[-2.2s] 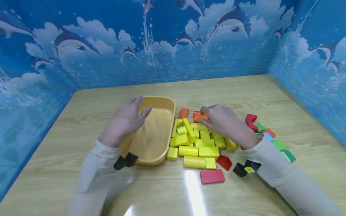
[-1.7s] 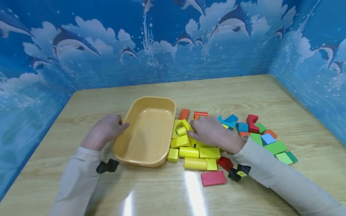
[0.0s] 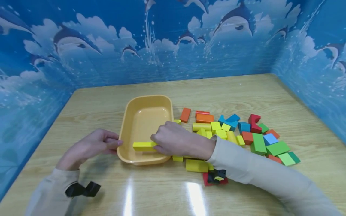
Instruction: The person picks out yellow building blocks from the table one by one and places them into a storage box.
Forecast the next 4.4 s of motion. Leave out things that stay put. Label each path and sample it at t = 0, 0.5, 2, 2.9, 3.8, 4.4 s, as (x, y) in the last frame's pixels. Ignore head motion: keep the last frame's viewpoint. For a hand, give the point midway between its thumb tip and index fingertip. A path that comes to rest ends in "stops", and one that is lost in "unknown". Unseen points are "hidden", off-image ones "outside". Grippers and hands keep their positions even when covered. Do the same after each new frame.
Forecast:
long flat yellow block: (147, 146) (147, 157) stops
yellow rectangular block: hidden hidden (214, 153) (185, 129) (156, 148) (157, 150)
right hand: (157, 147) (154, 154) (212, 155) (183, 131) (158, 150) (164, 130)

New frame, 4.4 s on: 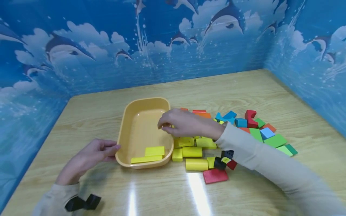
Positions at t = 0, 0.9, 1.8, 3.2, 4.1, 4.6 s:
yellow cylinder block: (198, 126) (197, 125) (184, 118) (166, 143) stops
right hand: (160, 131) (197, 127) (178, 119) (160, 134) (186, 143) (194, 170)

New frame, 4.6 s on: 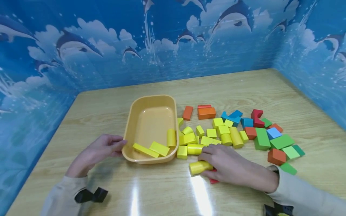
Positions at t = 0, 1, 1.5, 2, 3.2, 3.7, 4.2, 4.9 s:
yellow cylinder block: (201, 167) (156, 126) (156, 139) stops
yellow cylinder block: (196, 149) hidden hidden hidden (191, 151) (187, 141) (138, 131) (143, 139)
right hand: (199, 168) (149, 127) (150, 136) (155, 131) (189, 153) (179, 143) (130, 135) (136, 140)

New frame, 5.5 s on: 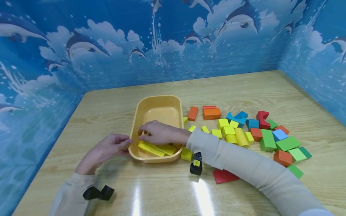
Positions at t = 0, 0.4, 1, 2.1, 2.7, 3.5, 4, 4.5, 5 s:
yellow cylinder block: (241, 137) (241, 137) (241, 137) (241, 137) (182, 114) (153, 128) (157, 126) (158, 131) (162, 131)
right hand: (138, 137) (142, 129) (213, 120) (237, 138) (179, 115) (153, 126) (155, 127) (154, 130) (160, 131)

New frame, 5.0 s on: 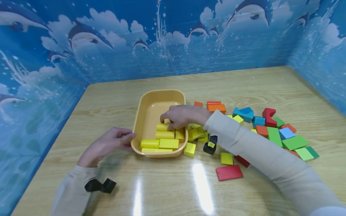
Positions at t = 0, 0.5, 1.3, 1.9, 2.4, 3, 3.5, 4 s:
short yellow cylinder block: (240, 140) (240, 140) (240, 140) (247, 142) (241, 133) (174, 116) (148, 131) (150, 135)
right hand: (163, 127) (163, 121) (216, 124) (243, 145) (237, 136) (172, 119) (146, 130) (151, 134)

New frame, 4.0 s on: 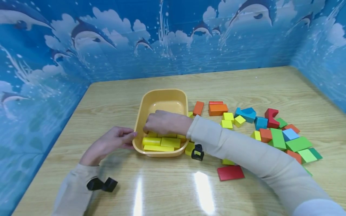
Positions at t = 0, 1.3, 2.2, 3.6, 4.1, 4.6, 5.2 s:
yellow arch block: hidden (198, 133) (180, 101) (173, 118) stops
right hand: (152, 133) (197, 134) (180, 102) (173, 115) (173, 114) (173, 108) (220, 119)

